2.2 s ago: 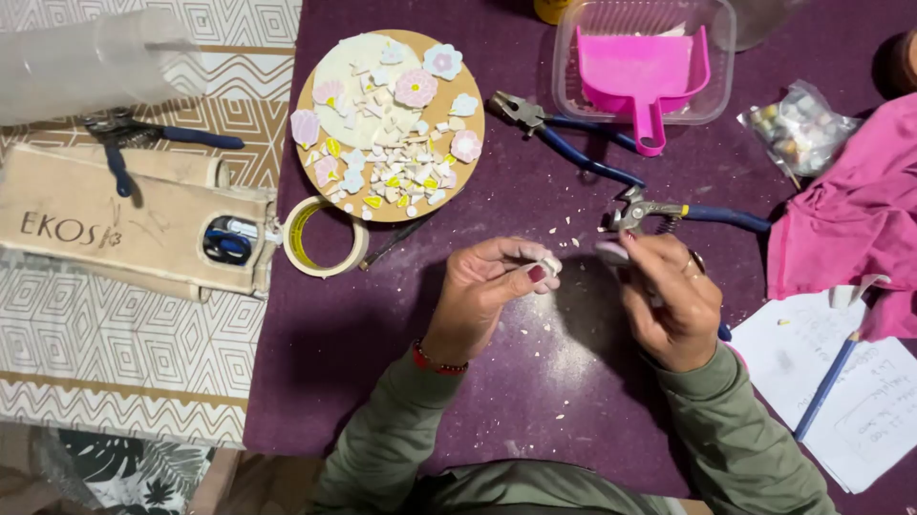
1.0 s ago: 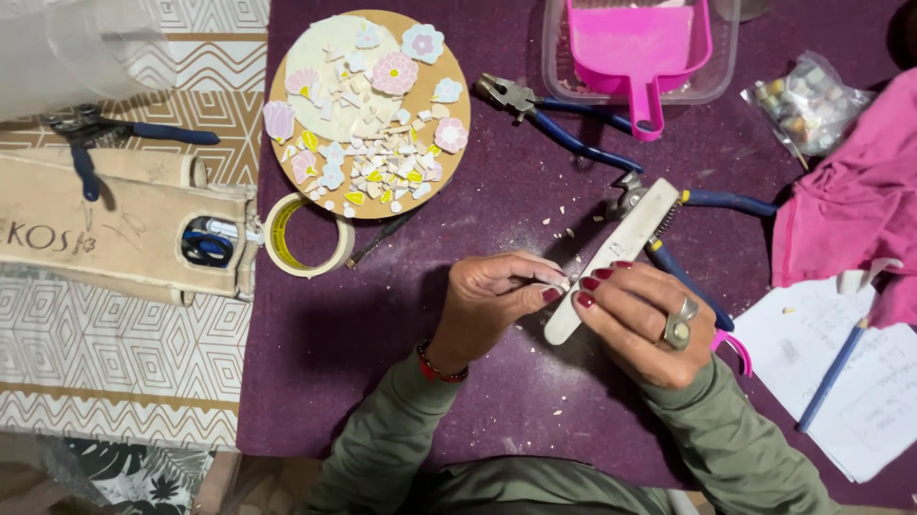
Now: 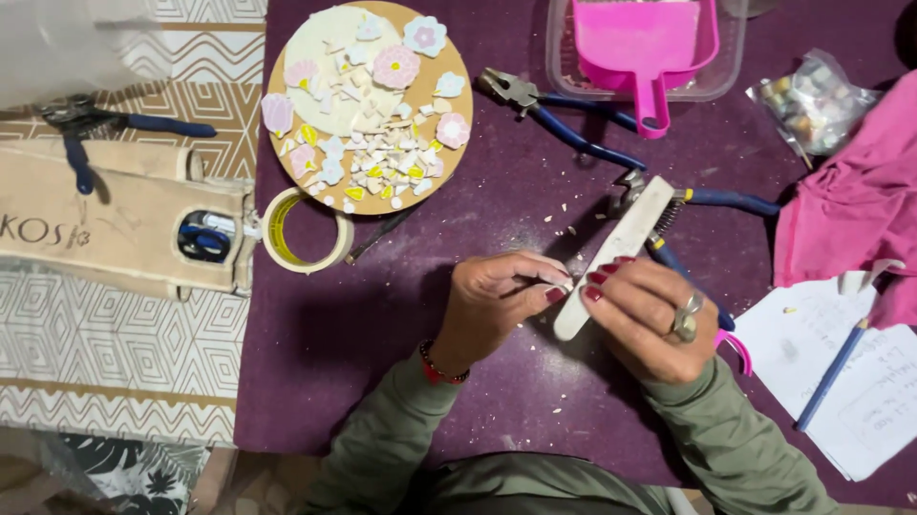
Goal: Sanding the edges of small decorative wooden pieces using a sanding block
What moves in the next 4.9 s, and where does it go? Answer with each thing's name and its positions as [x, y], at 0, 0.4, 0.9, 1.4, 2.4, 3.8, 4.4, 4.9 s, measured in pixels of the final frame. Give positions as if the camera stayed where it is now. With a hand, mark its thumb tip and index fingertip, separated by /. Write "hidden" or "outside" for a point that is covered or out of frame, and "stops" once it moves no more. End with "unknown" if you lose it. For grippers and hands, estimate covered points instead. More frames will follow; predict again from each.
right hand: [594, 326]/[584, 308] [593, 337]/[579, 314] [591, 334]/[575, 315] [598, 328]/[582, 309] [608, 320]/[584, 296] [580, 352]/[564, 322] [602, 315]/[581, 300] [597, 326]/[576, 312]

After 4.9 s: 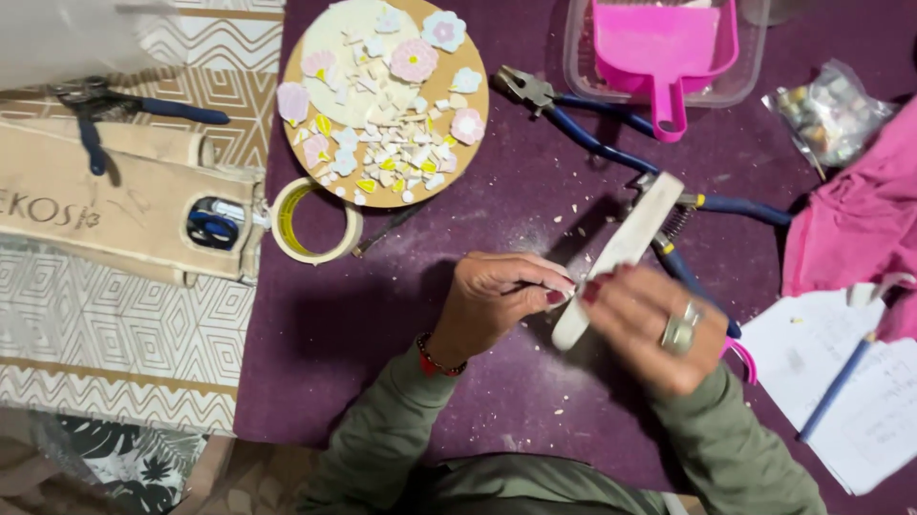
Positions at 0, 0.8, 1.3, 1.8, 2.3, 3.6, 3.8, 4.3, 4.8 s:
long white sanding file: [618, 260] [619, 255] [617, 259] [617, 256] [617, 263] [685, 220] [669, 239] [655, 242] [652, 244]
small white decorative piece: [566, 292] [567, 292] [567, 295] [565, 294] [567, 291] [559, 284] [563, 278] [557, 266] [560, 274]
left hand: [567, 294]/[569, 289] [565, 293]/[569, 287] [567, 295]/[572, 292] [563, 295]/[568, 289] [564, 294]/[569, 286] [557, 287]/[558, 284] [559, 287]/[555, 275] [559, 278]/[553, 257] [557, 281]/[556, 267]
right hand: [607, 326]/[585, 312] [610, 323]/[591, 300] [607, 323]/[591, 303] [605, 321]/[592, 303] [604, 328]/[586, 307] [659, 247]/[654, 241] [654, 249]/[649, 244] [628, 249]/[615, 254] [625, 253]/[612, 254]

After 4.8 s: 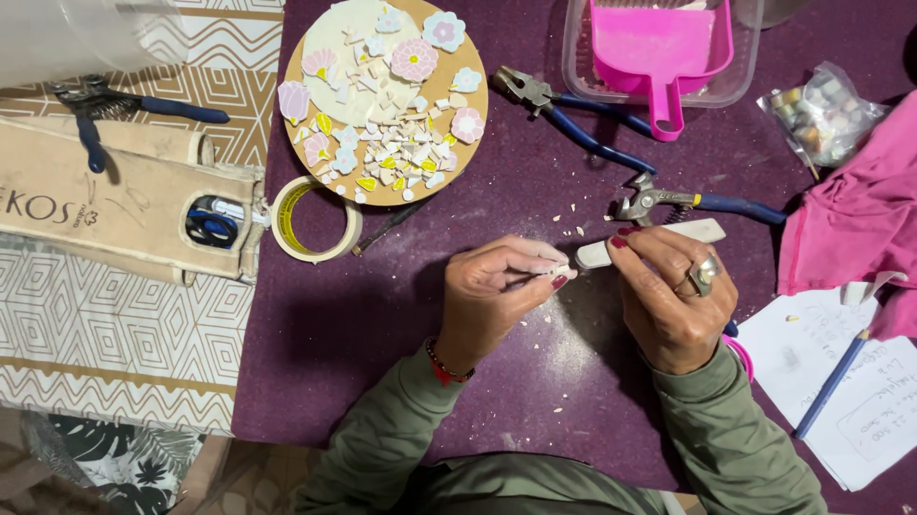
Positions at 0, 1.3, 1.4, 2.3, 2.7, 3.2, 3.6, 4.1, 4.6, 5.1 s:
long white sanding file: [651, 242] [617, 253] [616, 256] [616, 247] [634, 247] [627, 250] [623, 253] [624, 253] [622, 248] [627, 244]
right hand: [624, 250]/[611, 252] [599, 293]/[582, 279] [593, 295]/[579, 283] [630, 249]/[618, 247] [622, 271]/[610, 267] [600, 310]/[591, 295] [593, 326]/[585, 309] [596, 318]/[589, 298] [597, 305]/[587, 292] [605, 305]/[594, 286]

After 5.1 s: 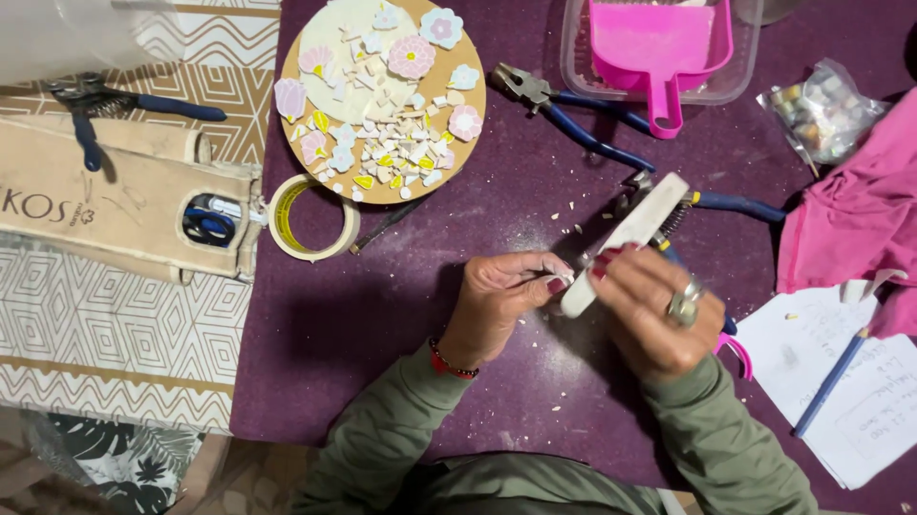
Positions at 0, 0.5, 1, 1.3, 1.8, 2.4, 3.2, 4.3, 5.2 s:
long white sanding file: [625, 243] [629, 239] [627, 237] [614, 253] [609, 261] [626, 239] [659, 232] [617, 265] [623, 258]
small white decorative piece: [565, 279] [565, 280] [564, 280] [563, 281] [564, 284] [565, 285] [547, 258] [554, 283] [564, 287]
left hand: [566, 281]/[567, 270] [566, 283]/[569, 273] [566, 281]/[568, 272] [563, 279]/[564, 266] [564, 284]/[563, 271] [570, 290]/[570, 276] [544, 264]/[553, 240] [554, 281]/[549, 267] [561, 284]/[549, 276]
right hand: [602, 304]/[592, 285] [601, 295]/[596, 284] [602, 293]/[595, 281] [593, 318]/[581, 301] [587, 337]/[573, 313] [602, 296]/[596, 284] [642, 243]/[638, 237] [587, 280]/[576, 275] [596, 284]/[580, 278]

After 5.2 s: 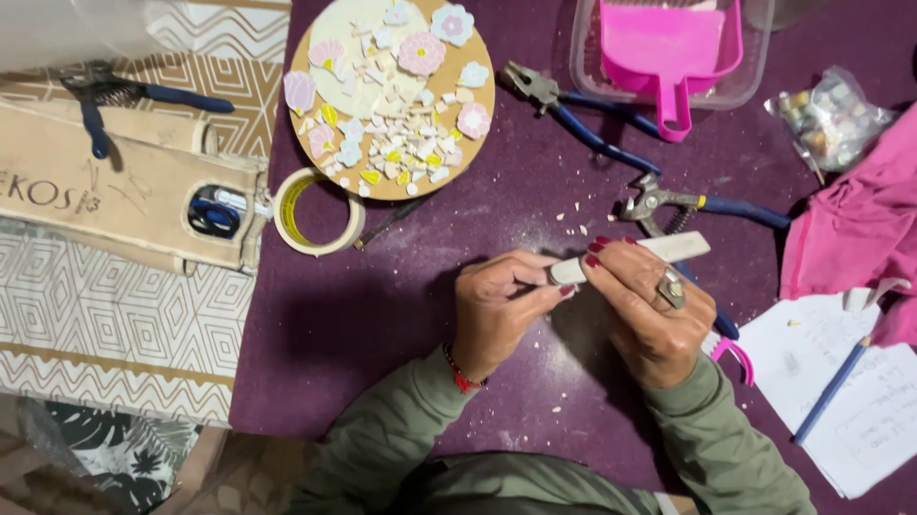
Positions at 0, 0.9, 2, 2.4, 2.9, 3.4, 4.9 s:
long white sanding file: [629, 257] [670, 237] [653, 248] [668, 238] [647, 251] [642, 236] [615, 258]
small white decorative piece: [569, 286] [558, 270] [556, 270] [562, 281] [564, 282] [564, 276] [566, 285]
left hand: [566, 283]/[554, 274] [566, 274]/[558, 268] [554, 275]/[548, 253] [564, 283]/[549, 235] [561, 284]/[539, 219] [564, 283]/[564, 268] [566, 289]/[565, 277]
right hand: [601, 283]/[585, 277] [627, 242]/[613, 246] [624, 257]/[607, 259] [625, 256]/[612, 259] [624, 275]/[606, 266] [624, 262]/[615, 261] [592, 316]/[581, 310]

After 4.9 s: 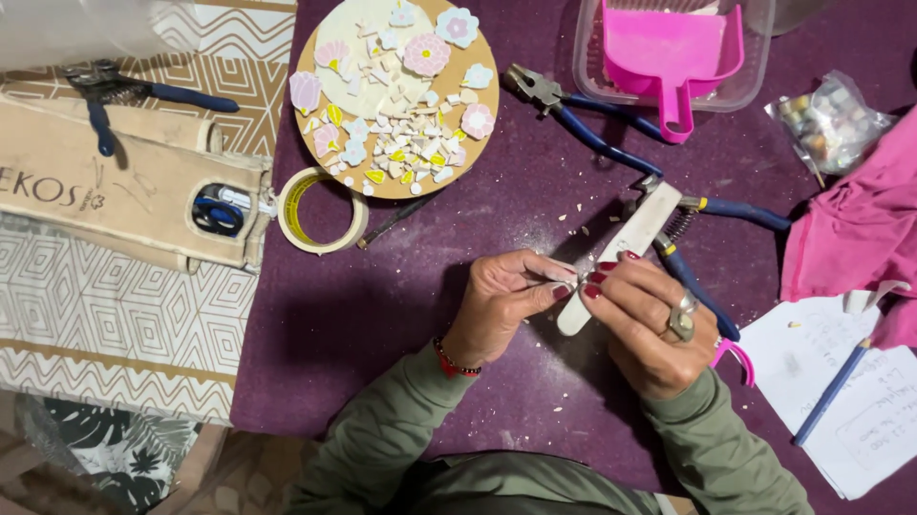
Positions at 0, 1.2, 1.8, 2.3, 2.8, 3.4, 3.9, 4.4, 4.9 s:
long white sanding file: [619, 257] [667, 234] [593, 260] [575, 266] [572, 267] [602, 251] [607, 247] [567, 260] [567, 259]
small white decorative piece: [569, 285] [565, 278] [560, 267] [556, 270] [555, 272] [541, 253] [544, 251] [563, 272] [550, 264]
left hand: [569, 289]/[567, 276] [563, 282]/[560, 276] [561, 275]/[550, 265] [559, 278]/[552, 268] [558, 278]/[547, 270] [541, 263]/[530, 256] [547, 257]/[540, 241] [564, 278]/[545, 251] [546, 271]/[520, 245]
right hand: [595, 314]/[585, 309] [647, 253]/[636, 251] [620, 276]/[599, 258] [606, 281]/[581, 269] [606, 283]/[579, 270] [631, 267]/[609, 249] [618, 267]/[611, 248] [591, 283]/[575, 260] [593, 287]/[578, 264]

